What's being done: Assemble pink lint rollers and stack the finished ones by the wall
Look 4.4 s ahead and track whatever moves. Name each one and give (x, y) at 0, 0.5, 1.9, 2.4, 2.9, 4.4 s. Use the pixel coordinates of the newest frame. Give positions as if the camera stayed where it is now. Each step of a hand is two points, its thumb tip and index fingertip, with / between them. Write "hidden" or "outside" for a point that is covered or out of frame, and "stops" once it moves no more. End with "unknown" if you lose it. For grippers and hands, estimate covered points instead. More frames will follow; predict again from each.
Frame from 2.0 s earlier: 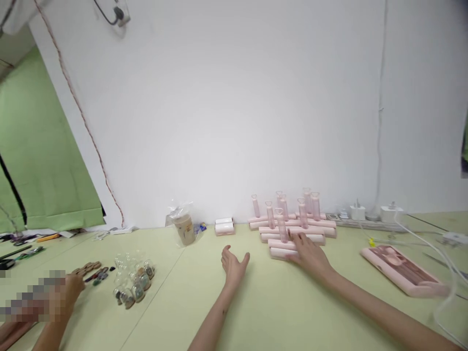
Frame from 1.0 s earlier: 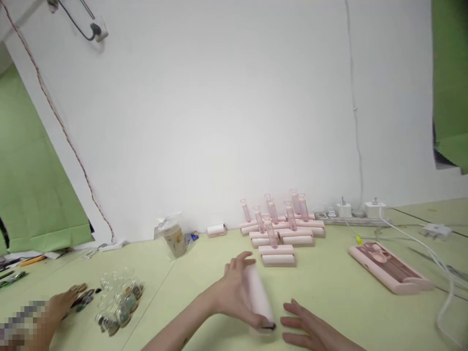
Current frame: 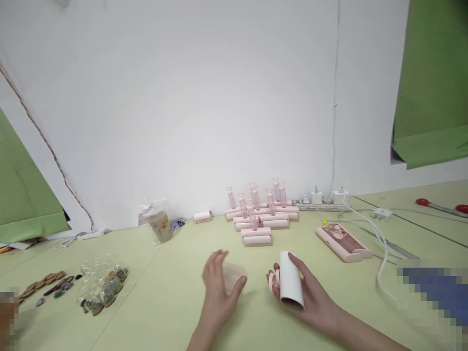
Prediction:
white lint roll: (291, 280) (294, 320) (263, 295) (261, 308) (264, 313) (258, 305)
pink roller housing: (336, 245) (336, 245) (336, 245) (336, 245) (319, 246) (308, 238)
left hand: (244, 280)/(230, 256) (256, 273)/(262, 263) (264, 280)/(273, 281) (262, 277)/(278, 295) (265, 281)/(275, 293) (255, 276)/(254, 273)
right hand: (284, 255)/(277, 265) (274, 280)/(271, 307) (281, 319)/(261, 294) (297, 255)/(286, 248) (321, 246)/(327, 250) (308, 244)/(306, 241)

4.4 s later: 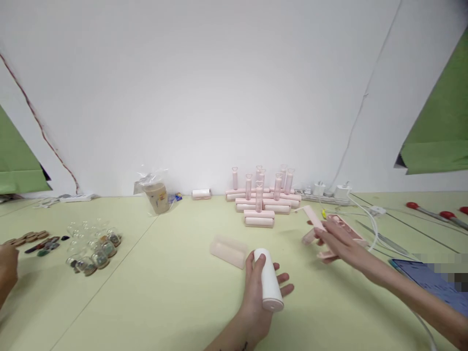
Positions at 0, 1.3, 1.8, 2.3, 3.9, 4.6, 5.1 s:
white lint roll: (268, 280) hidden hidden (267, 282) (276, 294) (277, 295) (276, 298)
translucent pink roller cover: (229, 252) (229, 252) (229, 252) (229, 252) (277, 299) (277, 300) (277, 303)
pink roller housing: (316, 224) hidden hidden (291, 278) (275, 280) (275, 283) (275, 285)
clear pink roller handle: (311, 236) (311, 236) (311, 236) (311, 236) hidden (277, 260) (274, 265)

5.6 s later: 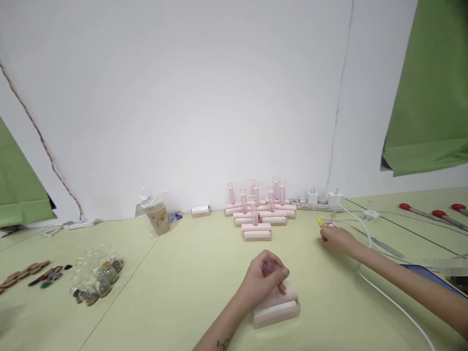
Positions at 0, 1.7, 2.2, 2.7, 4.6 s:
white lint roll: (276, 313) (282, 318) hidden hidden (286, 231)
translucent pink roller cover: (276, 318) (282, 323) hidden hidden (286, 235)
pink roller housing: (278, 298) (285, 303) hidden hidden (285, 224)
clear pink roller handle: (272, 273) (273, 282) hidden hidden (284, 210)
pink handle cap with loop: (324, 237) (267, 254) (268, 256) (269, 259) (284, 199)
left hand: (292, 270)/(281, 266) (255, 261)/(273, 283) unknown
right hand: (307, 236)/(313, 238) (256, 258)/(252, 274) unknown

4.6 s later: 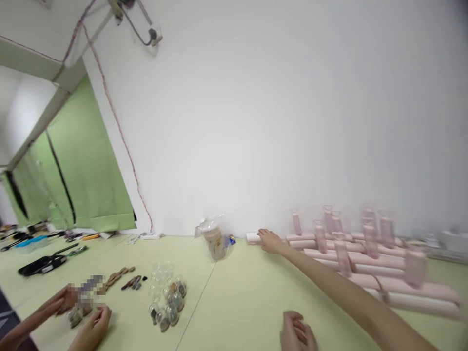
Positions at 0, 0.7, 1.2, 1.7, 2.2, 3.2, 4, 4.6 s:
white lint roll: (254, 237) (292, 277) outside outside outside outside outside outside
translucent pink roller cover: (254, 242) (286, 281) outside (376, 336) outside outside stops
left hand: (227, 291)/(228, 287) (278, 307)/(277, 300) outside/(398, 323) (368, 329)/(324, 295) outside outside (357, 337)/(367, 332) outside
right hand: (257, 244)/(255, 237) (296, 273)/(291, 276) outside outside/(433, 341) outside/(446, 345) outside outside/(424, 346) outside

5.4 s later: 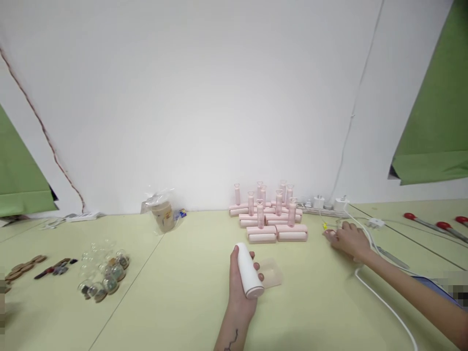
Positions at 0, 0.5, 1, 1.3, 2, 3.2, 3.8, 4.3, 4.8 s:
white lint roll: (249, 270) (254, 274) (255, 274) (255, 274) (256, 276) (264, 283) (284, 324) (272, 317) (260, 310)
pink roller housing: (334, 240) (330, 258) (329, 261) (330, 259) (309, 250) (278, 272) (300, 328) (287, 319) (273, 308)
clear pink roller handle: hidden hidden hidden (325, 262) (317, 269) stops
left hand: (240, 246)/(247, 253) (244, 248)/(254, 256) (245, 249)/(256, 258) (244, 249)/(256, 258) (247, 250)/(258, 259) (254, 257)/(255, 255) (309, 334)/(288, 298) (74, 215)/(88, 236) (228, 267)/(241, 264)
right hand: (326, 235)/(332, 237) (319, 249)/(317, 244) (310, 247)/(311, 244) (316, 231)/(316, 227) (304, 251)/(305, 253) (276, 265)/(271, 254) (317, 340)/(308, 330) unknown

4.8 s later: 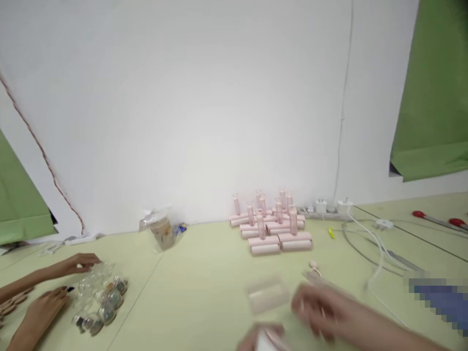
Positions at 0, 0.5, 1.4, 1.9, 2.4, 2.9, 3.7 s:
white lint roll: (263, 342) (243, 320) (257, 349) (288, 350) outside outside outside
pink roller housing: (276, 341) (256, 317) (273, 346) (289, 332) outside outside outside
clear pink roller handle: (316, 280) (315, 281) (273, 331) (304, 304) (285, 318) (280, 321) (279, 322)
pink handle cap with loop: (314, 266) (314, 266) (314, 266) (314, 266) (314, 266) (297, 281) (284, 289)
left hand: (227, 292)/(241, 287) (244, 287)/(252, 289) (264, 312)/(264, 311) (248, 303)/(253, 285) (309, 330)/(300, 302) (298, 308)/(295, 316) (300, 306)/(300, 294)
right hand: (301, 312)/(296, 320) (323, 285)/(324, 285) outside/(276, 330) (303, 317)/(305, 304) (306, 269)/(303, 263) (291, 288)/(294, 284) (279, 296)/(283, 303)

